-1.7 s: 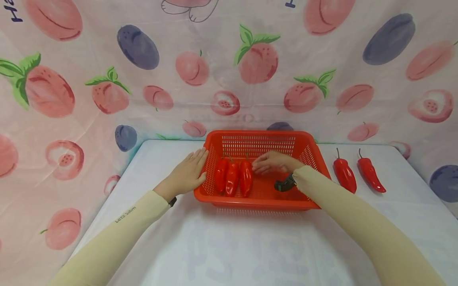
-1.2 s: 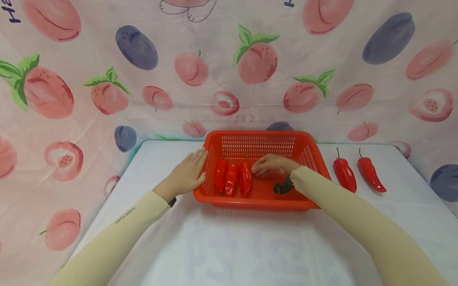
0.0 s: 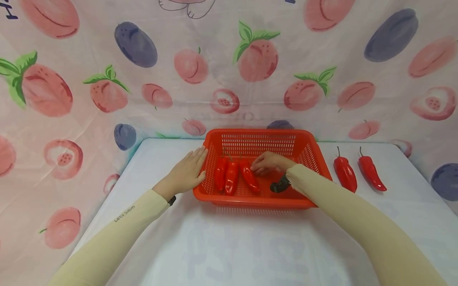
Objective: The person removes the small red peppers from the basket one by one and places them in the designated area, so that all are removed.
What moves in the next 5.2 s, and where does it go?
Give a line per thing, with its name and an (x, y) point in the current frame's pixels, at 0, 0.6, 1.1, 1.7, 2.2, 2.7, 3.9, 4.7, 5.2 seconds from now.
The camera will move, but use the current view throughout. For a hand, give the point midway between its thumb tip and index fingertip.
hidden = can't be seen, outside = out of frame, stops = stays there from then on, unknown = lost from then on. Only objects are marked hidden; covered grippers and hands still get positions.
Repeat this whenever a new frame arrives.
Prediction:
red chili pepper: (249, 176) (248, 176) (246, 176) (245, 173) (245, 172) (247, 168) (251, 147) (262, 134) (267, 133)
right hand: (252, 169) (250, 168) (248, 168) (248, 164) (247, 162) (247, 160) (254, 140) (264, 127) (269, 126)

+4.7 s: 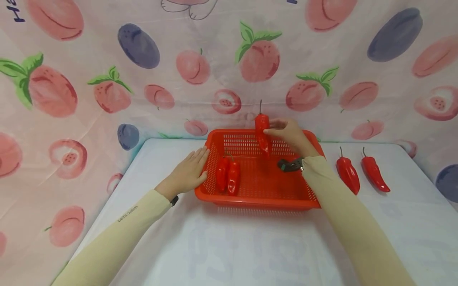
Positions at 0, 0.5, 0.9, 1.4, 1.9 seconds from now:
red chili pepper: (263, 134) (268, 133) (280, 138) (295, 143) (324, 146)
right hand: (266, 128) (271, 126) (283, 131) (298, 135) (326, 135)

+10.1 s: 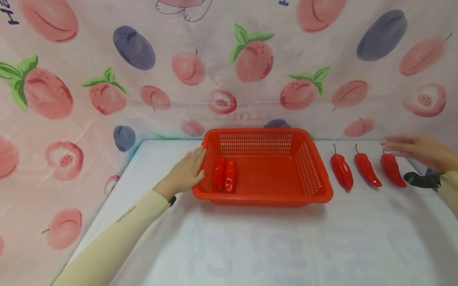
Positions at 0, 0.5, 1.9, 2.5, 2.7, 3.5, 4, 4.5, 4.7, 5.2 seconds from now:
right hand: (384, 141) (359, 136) (285, 135) (263, 142) (257, 144) (238, 150) (237, 159) (238, 165) (238, 167) (237, 168)

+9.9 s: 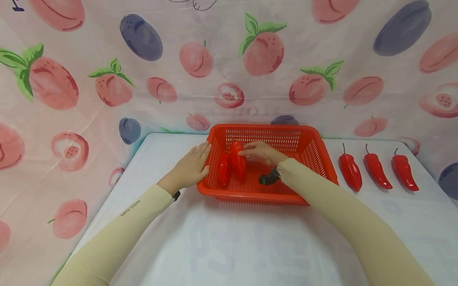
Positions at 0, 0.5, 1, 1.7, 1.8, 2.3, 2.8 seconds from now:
red chili pepper: (238, 161) (241, 153) (242, 147) (248, 133) (250, 132) (263, 132) (281, 139)
right hand: (242, 151) (244, 144) (247, 138) (254, 125) (256, 124) (268, 124) (284, 129)

